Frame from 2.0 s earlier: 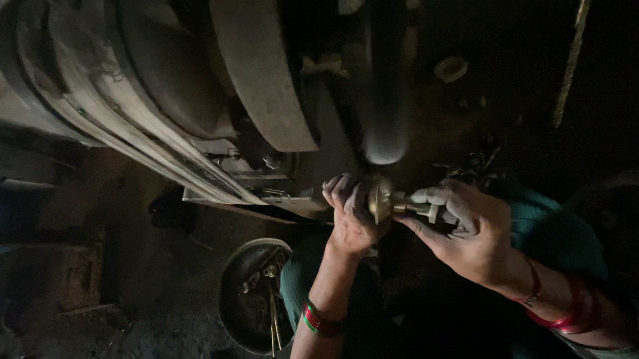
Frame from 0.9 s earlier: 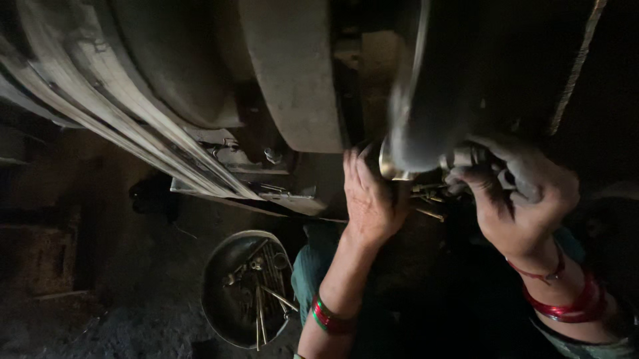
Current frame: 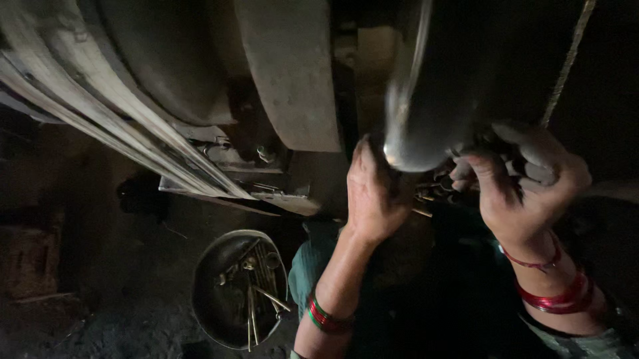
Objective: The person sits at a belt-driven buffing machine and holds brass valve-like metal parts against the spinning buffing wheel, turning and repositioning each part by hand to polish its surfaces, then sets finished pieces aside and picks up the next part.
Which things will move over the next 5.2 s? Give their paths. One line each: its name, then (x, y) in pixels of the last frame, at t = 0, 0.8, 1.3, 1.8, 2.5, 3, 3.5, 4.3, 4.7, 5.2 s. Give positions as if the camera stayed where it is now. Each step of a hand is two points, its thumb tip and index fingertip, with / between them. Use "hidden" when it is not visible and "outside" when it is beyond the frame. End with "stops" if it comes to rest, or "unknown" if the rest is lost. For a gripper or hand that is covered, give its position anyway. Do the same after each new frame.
brass valve-like part: (424, 164) (421, 175) (425, 159) (441, 145) (442, 148) (439, 145) (440, 151) (430, 139) (440, 149) (431, 142)
left hand: (403, 172)/(374, 132) (393, 182)/(365, 150) (399, 169)/(371, 138) (405, 161)/(386, 127) (413, 167)/(390, 129) (413, 166)/(379, 126) (411, 172)/(388, 128) (406, 164)/(382, 112) (415, 166)/(386, 120) (418, 157)/(384, 115)
right hand: (463, 150)/(478, 123) (476, 195)/(493, 156) (490, 157)/(507, 156) (482, 158)/(541, 125) (484, 170)/(533, 150) (482, 158)/(504, 147) (488, 162)/(506, 154) (485, 153)/(496, 146) (492, 150)/(501, 167) (487, 139)/(496, 155)

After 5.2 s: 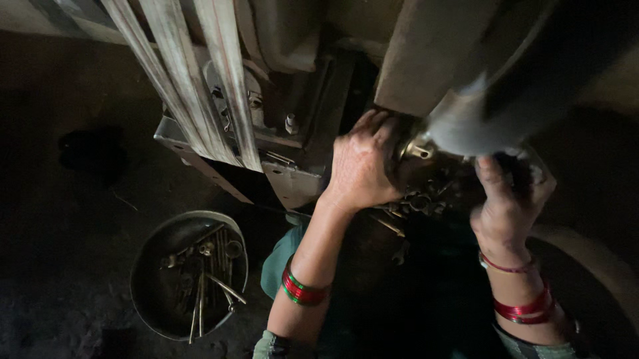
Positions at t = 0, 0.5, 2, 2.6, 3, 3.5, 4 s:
brass valve-like part: (435, 152) (430, 157) (425, 174) (425, 172) (428, 174) (429, 160) (430, 164)
left hand: (421, 163)/(400, 119) (393, 168)/(390, 131) (389, 162)/(394, 132) (394, 162)/(395, 133) (406, 174)/(399, 139) (408, 165)/(401, 128) (394, 163)/(393, 132)
right hand: (485, 158)/(487, 175) (472, 177)/(483, 169) (459, 212)/(483, 186) (458, 210)/(489, 186) (456, 214)/(516, 198) (465, 190)/(528, 179) (471, 198)/(539, 187)

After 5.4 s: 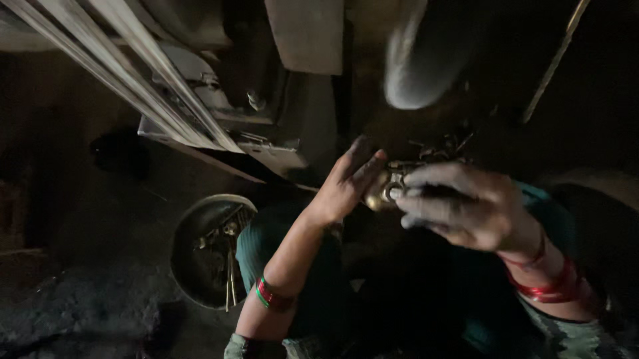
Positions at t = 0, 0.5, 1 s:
brass valve-like part: (391, 191) (403, 175) (409, 146)
left hand: (382, 157)/(385, 154) (395, 213)/(390, 160) (397, 164)/(372, 125)
right hand: (401, 220)/(395, 201) (423, 170)/(443, 147) (433, 148)/(460, 130)

